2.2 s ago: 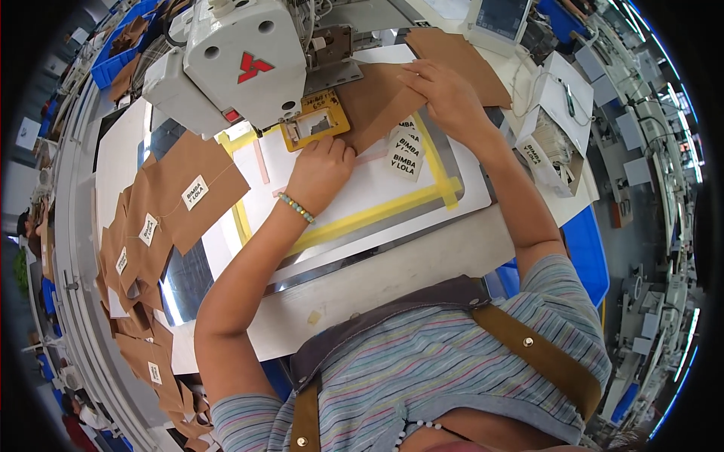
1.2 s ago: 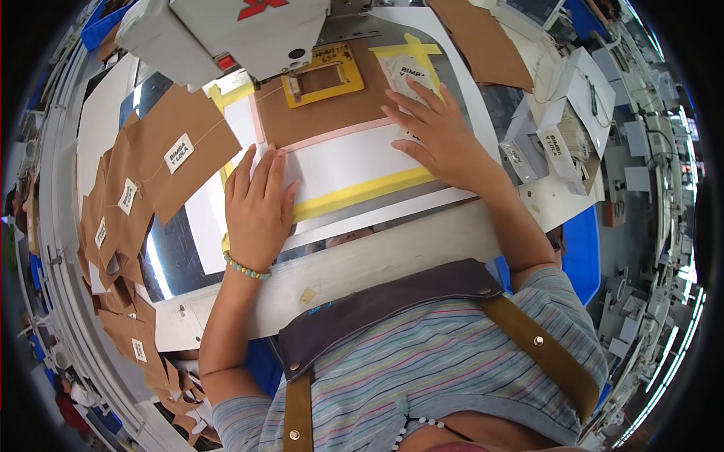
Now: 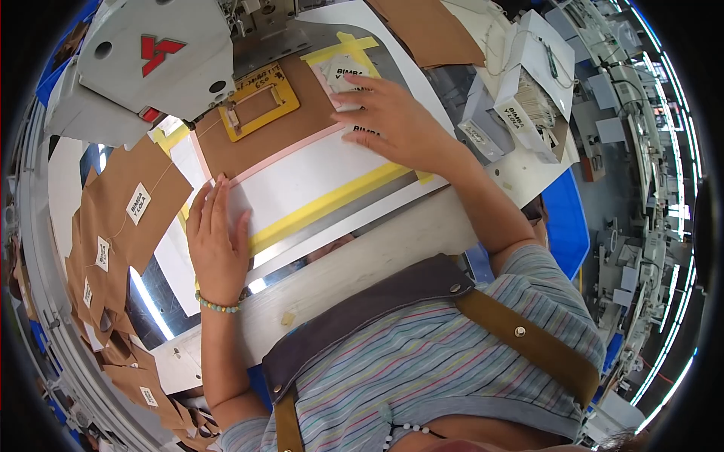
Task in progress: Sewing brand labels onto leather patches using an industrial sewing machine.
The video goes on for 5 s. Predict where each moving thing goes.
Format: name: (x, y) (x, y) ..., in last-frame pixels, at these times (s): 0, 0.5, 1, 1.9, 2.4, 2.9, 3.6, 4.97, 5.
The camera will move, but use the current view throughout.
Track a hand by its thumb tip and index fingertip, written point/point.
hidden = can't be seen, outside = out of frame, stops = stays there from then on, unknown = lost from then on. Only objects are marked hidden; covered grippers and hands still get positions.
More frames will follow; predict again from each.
white BIMBA Y LOLA label: hidden (363, 91) (366, 85) (257, 105) (259, 104) (250, 110) (253, 108) (243, 101) (239, 105)
right hand: (346, 146)/(339, 123) (370, 151)/(372, 118) (379, 112)/(379, 96) (256, 93)/(257, 89) (297, 92)/(276, 91) (281, 112)/(259, 113) (280, 110)/(255, 114) (384, 11)/(371, 6) (385, 11)/(373, 6)

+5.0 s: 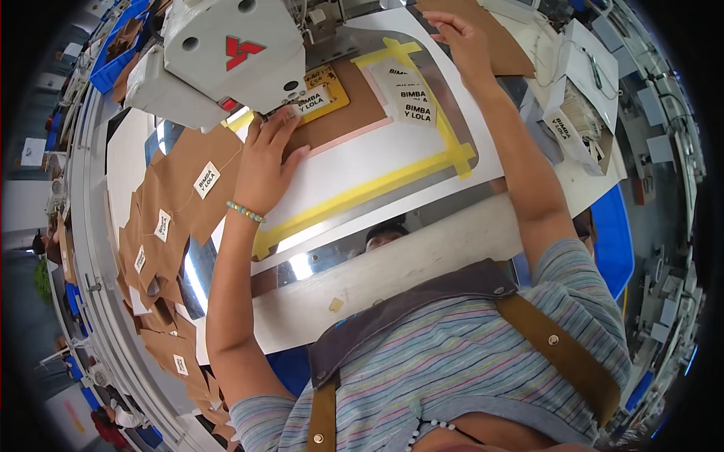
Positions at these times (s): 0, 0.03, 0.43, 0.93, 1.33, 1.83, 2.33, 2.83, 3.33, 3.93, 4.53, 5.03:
brown leather patch: (330, 119) (329, 122) (321, 132) (321, 133) (318, 125) (308, 122) (308, 123) (323, 128) (321, 153) (219, 181) (227, 177) (227, 177)
brown leather patch: (496, 43) (496, 43) (496, 43) (496, 43) (496, 43) (496, 43) (496, 43) (496, 43) (496, 43) (473, 30) (462, 28) (431, 32)
brown leather patch with label: (206, 177) (206, 177) (206, 177) (206, 177) (206, 177) (206, 177) (206, 177) (206, 177) (215, 187) (168, 204) stops
white BIMBA Y LOLA label: (311, 102) (307, 105) (298, 116) (302, 117) (293, 113) (292, 109) (292, 109) (319, 109) (320, 145) (211, 189) (217, 184) (217, 184)
left hand: (299, 148)/(295, 117) (300, 148)/(295, 118) (303, 149)/(304, 123) (306, 146)/(306, 123) (303, 141)/(301, 116) (271, 152)/(253, 124) (263, 155)/(249, 125) (284, 150)/(280, 148) (280, 201)/(276, 200) (186, 234)/(183, 230) (298, 186)/(298, 167) (407, 80)/(418, 62)
right hand: (437, 23)/(425, 18) (438, 23)/(427, 18) (435, 28)/(422, 24) (429, 31)/(416, 27) (425, 35)/(410, 32) (429, 24)/(414, 19) (392, 111)/(383, 100) (354, 146)/(353, 135) (361, 171)/(351, 166) (466, 60)/(472, 56) (482, 40)/(476, 32) (436, 88)/(429, 78)

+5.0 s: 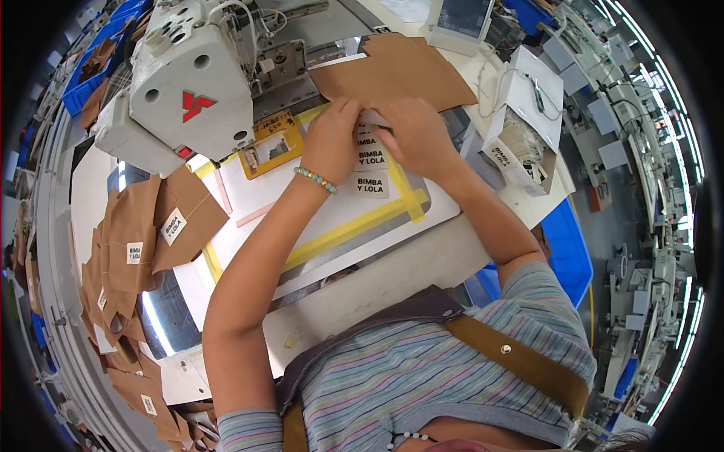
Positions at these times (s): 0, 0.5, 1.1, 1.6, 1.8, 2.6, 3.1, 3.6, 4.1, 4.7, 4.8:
brown leather patch: (368, 81) (323, 113) (278, 176) (279, 176) (281, 176) (277, 177) (272, 177) (280, 172) (280, 179) stops
white BIMBA Y LOLA label: (371, 157) (371, 157) hidden hidden hidden hidden hidden hidden (372, 156) (296, 135) (282, 142)
left hand: (351, 123)/(362, 105) (298, 181)/(304, 163) (246, 239)/(244, 209) (249, 242)/(247, 210) (247, 245)/(243, 216) (253, 245)/(245, 212) (251, 244)/(242, 211) (246, 242)/(240, 212) (242, 242)/(237, 214) (257, 230)/(258, 204) (261, 225)/(260, 197)
right hand: (378, 130)/(371, 120) (370, 104)/(361, 97) (336, 192)/(327, 156) (344, 202)/(337, 169) (343, 199)/(334, 165) (346, 196)/(334, 163) (350, 195)/(338, 168) (349, 194)/(339, 168) (382, 150)/(381, 135) (307, 121)/(302, 117) (287, 128)/(283, 125)

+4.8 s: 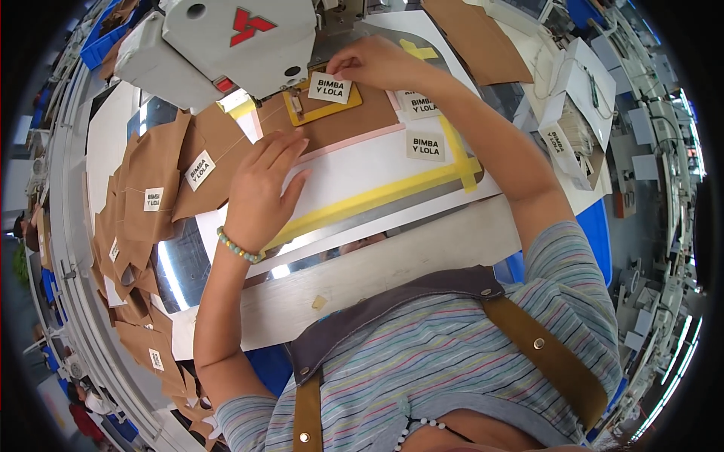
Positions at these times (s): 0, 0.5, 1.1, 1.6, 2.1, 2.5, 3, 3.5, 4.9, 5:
brown leather patch: (333, 122) (333, 122) (333, 122) (333, 122) (333, 122) (319, 119) (314, 106) (308, 117) (315, 119) (314, 115)
white BIMBA Y LOLA label: (329, 88) (322, 98) (320, 97) (311, 99) (312, 100) (304, 92) (312, 82) (305, 86) (289, 102) (285, 98)
left hand: (300, 173)/(304, 142) (307, 142)/(307, 107) (305, 135)/(306, 109) (285, 142)/(290, 113) (276, 148)/(281, 120) (268, 140)/(269, 116) (272, 141)/(268, 117) (287, 137)/(283, 104) (291, 133)/(292, 106) (290, 129)/(290, 102)
right hand: (337, 74)/(332, 71) (322, 87)/(315, 85) (348, 98)/(337, 96) (340, 102)/(315, 104) (339, 99)/(315, 104) (333, 91)/(310, 97) (361, 72)/(344, 63) (463, 23)/(456, 17) (451, 32)/(440, 24) (450, 32)/(438, 25)

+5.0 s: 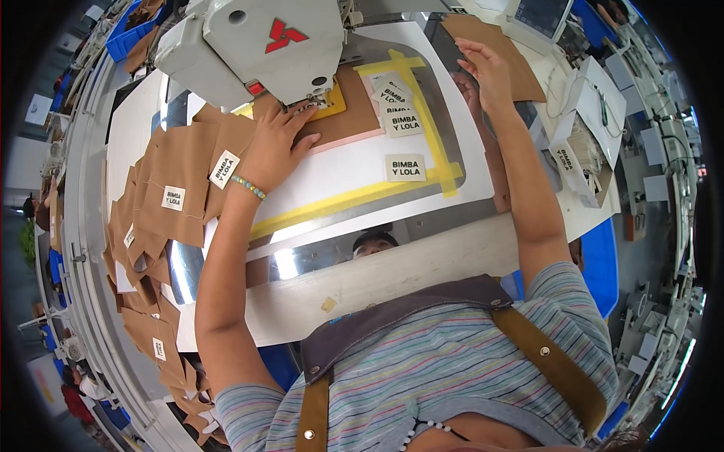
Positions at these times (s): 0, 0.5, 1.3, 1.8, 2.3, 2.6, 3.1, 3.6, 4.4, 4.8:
brown leather patch: (228, 158) (228, 158) (228, 158) (172, 191) (160, 201) stops
brown leather patch: (337, 122) (328, 120) (340, 127) (257, 150) (237, 155) stops
brown leather patch: (507, 62) (507, 62) (507, 62) (507, 62) (499, 59) (490, 50) (489, 49) (493, 50) (426, 66) (406, 83)
brown leather patch with label: (175, 188) (175, 188) (175, 188) (138, 220) hidden hidden hidden hidden hidden hidden
white BIMBA Y LOLA label: (224, 169) (224, 169) (224, 169) (172, 206) (157, 217) stops
white BIMBA Y LOLA label: (309, 105) (308, 104) (338, 106) (248, 159) (226, 162) stops
left hand: (312, 135)/(314, 109) (281, 151)/(272, 114) (301, 139)/(298, 129) (220, 208)/(223, 201) (206, 199)/(200, 171) (273, 191)/(279, 168) (363, 187)/(371, 170) (452, 118)/(462, 94) (385, 124)/(386, 117) (351, 158)/(357, 147)
right hand: (466, 49)/(456, 42) (452, 47)/(441, 39) (367, 150)/(366, 133) (381, 134)/(382, 128) (499, 94)/(491, 82) (507, 88)/(501, 83) (501, 84)/(485, 66) (490, 80)/(475, 61) (467, 72)/(451, 54) (429, 101)/(413, 88)

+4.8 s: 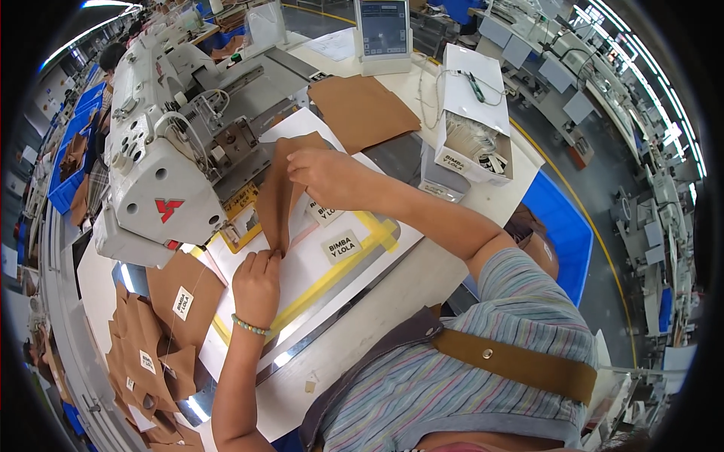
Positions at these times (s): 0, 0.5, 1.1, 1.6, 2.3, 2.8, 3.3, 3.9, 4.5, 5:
brown leather patch: (283, 186) (292, 167) (257, 236) stops
white BIMBA Y LOLA label: (308, 186) (308, 186) (308, 186) (308, 186) (308, 186) (308, 186) (310, 184) (271, 189) (294, 181) (316, 173)
left hand: (274, 264)/(275, 253) (283, 233)/(284, 223) (239, 299)/(231, 276) (253, 307)/(237, 280) stops
right hand: (313, 186)/(296, 182) (329, 153)/(312, 146) (311, 240)/(292, 217) (323, 249)/(305, 219) (326, 244)/(308, 219) (326, 245)/(311, 221) (316, 183)/(321, 172) (275, 181)/(271, 175) (314, 204)/(314, 203) (325, 219)/(313, 213)

